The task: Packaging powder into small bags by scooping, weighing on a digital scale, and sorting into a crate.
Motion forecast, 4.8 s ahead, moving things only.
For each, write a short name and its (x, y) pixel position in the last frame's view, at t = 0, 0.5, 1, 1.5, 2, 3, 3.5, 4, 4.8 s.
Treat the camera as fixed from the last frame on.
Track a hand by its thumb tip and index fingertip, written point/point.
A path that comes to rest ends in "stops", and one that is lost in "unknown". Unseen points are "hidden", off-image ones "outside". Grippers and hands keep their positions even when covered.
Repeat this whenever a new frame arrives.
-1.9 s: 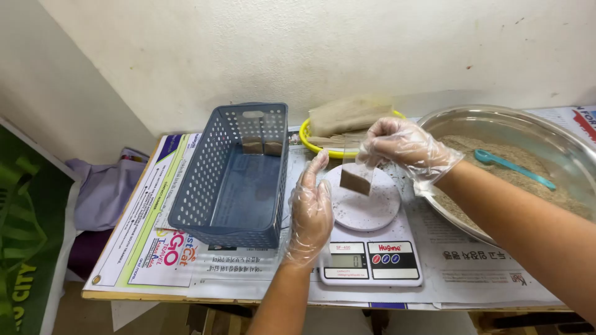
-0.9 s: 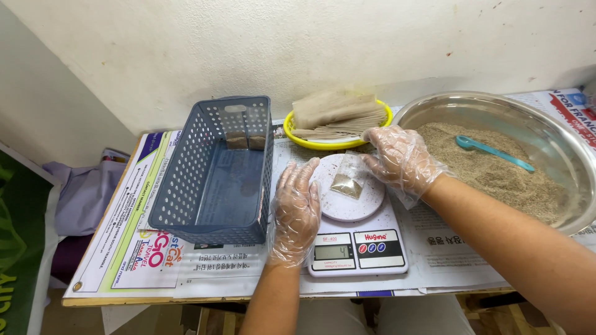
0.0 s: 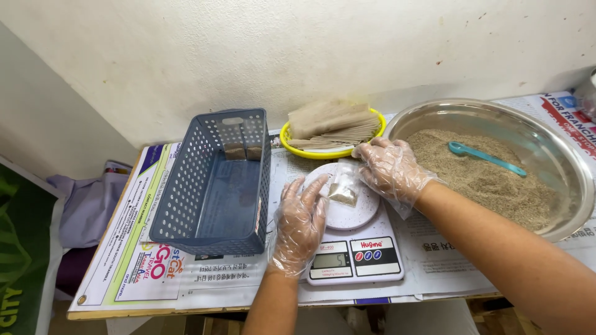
small clear powder bag: (344, 188) (350, 187) (350, 184) (338, 153) (244, 126) (237, 141) (234, 146) stops
left hand: (322, 201)/(327, 177) (331, 204)/(338, 181) (329, 204)/(336, 182) (321, 168)/(310, 120) (235, 113)/(242, 109) (233, 144)/(239, 143) (235, 118)/(243, 119) (338, 126)/(332, 130) (323, 131)/(323, 134)
right hand: (362, 172)/(361, 153) (358, 175)/(354, 151) (351, 156)/(353, 156) (350, 143)/(338, 140) (324, 133)/(322, 117) (342, 154)/(335, 147) (364, 131)/(364, 127) (412, 173)/(404, 165) (418, 184)/(421, 172)

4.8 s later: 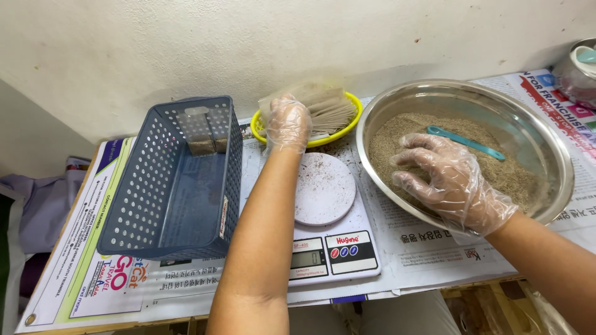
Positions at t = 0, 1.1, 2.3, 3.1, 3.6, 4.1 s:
small clear powder bag: hidden hidden hidden (332, 97) (375, 125) (367, 133)
left hand: (298, 118)/(299, 122) (293, 114)/(293, 108) (299, 113)/(305, 107) (315, 92)/(320, 94) (375, 112)/(363, 75) (357, 122)/(348, 108)
right hand: (396, 175)/(399, 162) (396, 175)/(398, 163) (395, 178)/(396, 163) (396, 150)/(393, 138) (366, 108)/(369, 104) (379, 128)/(381, 127)

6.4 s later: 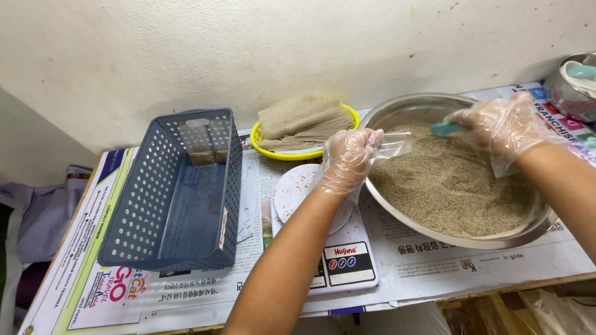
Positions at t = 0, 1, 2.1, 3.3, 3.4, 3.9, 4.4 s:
small clear powder bag: (391, 145) (425, 134) (401, 142) (315, 197) (321, 195) stops
blue plastic measuring scoop: (461, 128) (473, 120) (472, 102) (457, 158) stops
left hand: (380, 133)/(377, 151) (407, 121)/(405, 143) (398, 161)/(398, 128) (292, 172)/(290, 154) (294, 175)/(292, 158) (295, 180)/(296, 164) (314, 216)/(309, 166)
right hand: (469, 132)/(447, 124) (481, 123)/(466, 111) (480, 107)/(472, 95) (329, 173)/(322, 156) (334, 172)/(327, 154) (330, 167)/(334, 153) (334, 167)/(330, 155)

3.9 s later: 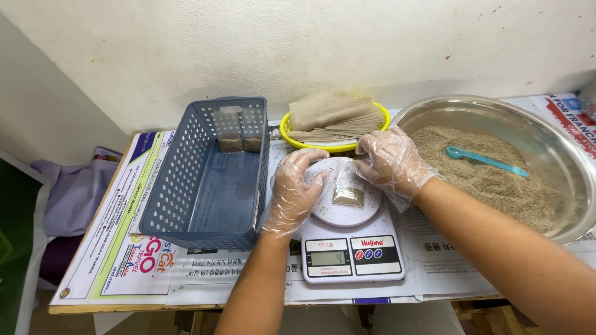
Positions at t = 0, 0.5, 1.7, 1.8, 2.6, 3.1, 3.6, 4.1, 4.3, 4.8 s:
small clear powder bag: (348, 188) (350, 186) (299, 132) (257, 116) (253, 139) stops
left hand: (324, 172)/(326, 156) (340, 209)/(338, 160) (291, 114)/(296, 92) (252, 98)/(258, 85) (249, 122)/(256, 124) (238, 105)/(246, 106) (289, 79)/(302, 82) (333, 122)/(332, 117) (339, 122)/(332, 110) (332, 122)/(333, 119)
right hand: (356, 163)/(361, 149) (359, 164)/(356, 152) (357, 158)/(349, 152) (356, 169)/(347, 161) (353, 178)/(347, 168) (351, 179)/(347, 171) (349, 185)/(357, 190) (401, 190)/(392, 179) (410, 182)/(400, 171) (412, 176)/(401, 169)

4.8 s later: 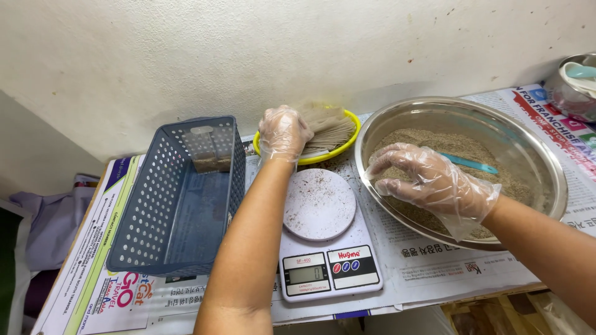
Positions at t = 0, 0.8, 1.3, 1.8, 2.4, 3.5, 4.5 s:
small clear powder bag: hidden (397, 129) (403, 188) (395, 176) (392, 174) (385, 174) (412, 147)
blue plastic measuring scoop: (462, 162) hidden hidden hidden (449, 158) (473, 155) (478, 131)
left hand: (304, 131)/(305, 128) (400, 137)/(368, 108) (401, 189)/(388, 170) (396, 172)/(397, 173) (376, 170)/(379, 178) (372, 166)/(373, 180) (401, 138)/(404, 149)
right hand: (377, 183)/(368, 176) (398, 150)/(401, 147) (413, 169)/(408, 162) (399, 149)/(410, 179) (449, 171)/(453, 164) (478, 159)/(461, 161) (491, 148)/(468, 129)

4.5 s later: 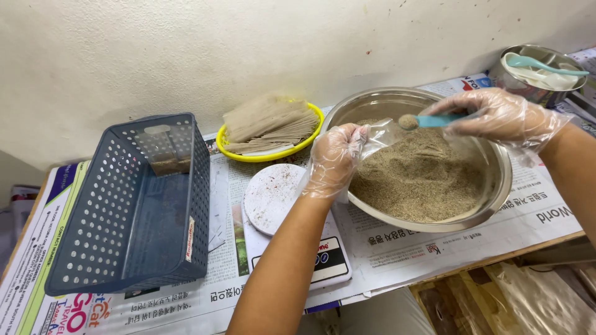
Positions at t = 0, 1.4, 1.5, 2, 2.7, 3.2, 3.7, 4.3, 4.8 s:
small clear powder bag: (377, 138) (376, 148) (374, 148) (370, 147) (373, 143) (298, 164) (292, 189) stops
blue plastic measuring scoop: (436, 120) (400, 104) (421, 98) (402, 155) stops
left hand: (365, 129)/(369, 141) (366, 148)/(379, 133) (360, 147)/(375, 131) (366, 127)/(378, 143) (361, 154)/(368, 146) (251, 159)/(259, 139) (241, 165)/(249, 151) (256, 171)/(257, 153) (286, 217)/(267, 153)
right hand: (449, 136)/(427, 119) (424, 107)/(400, 90) (433, 112)/(418, 90) (400, 150)/(387, 122) (391, 128)/(384, 129) (299, 141)/(298, 138) (302, 162)/(304, 157) (303, 145)/(310, 147) (303, 160)/(307, 151)

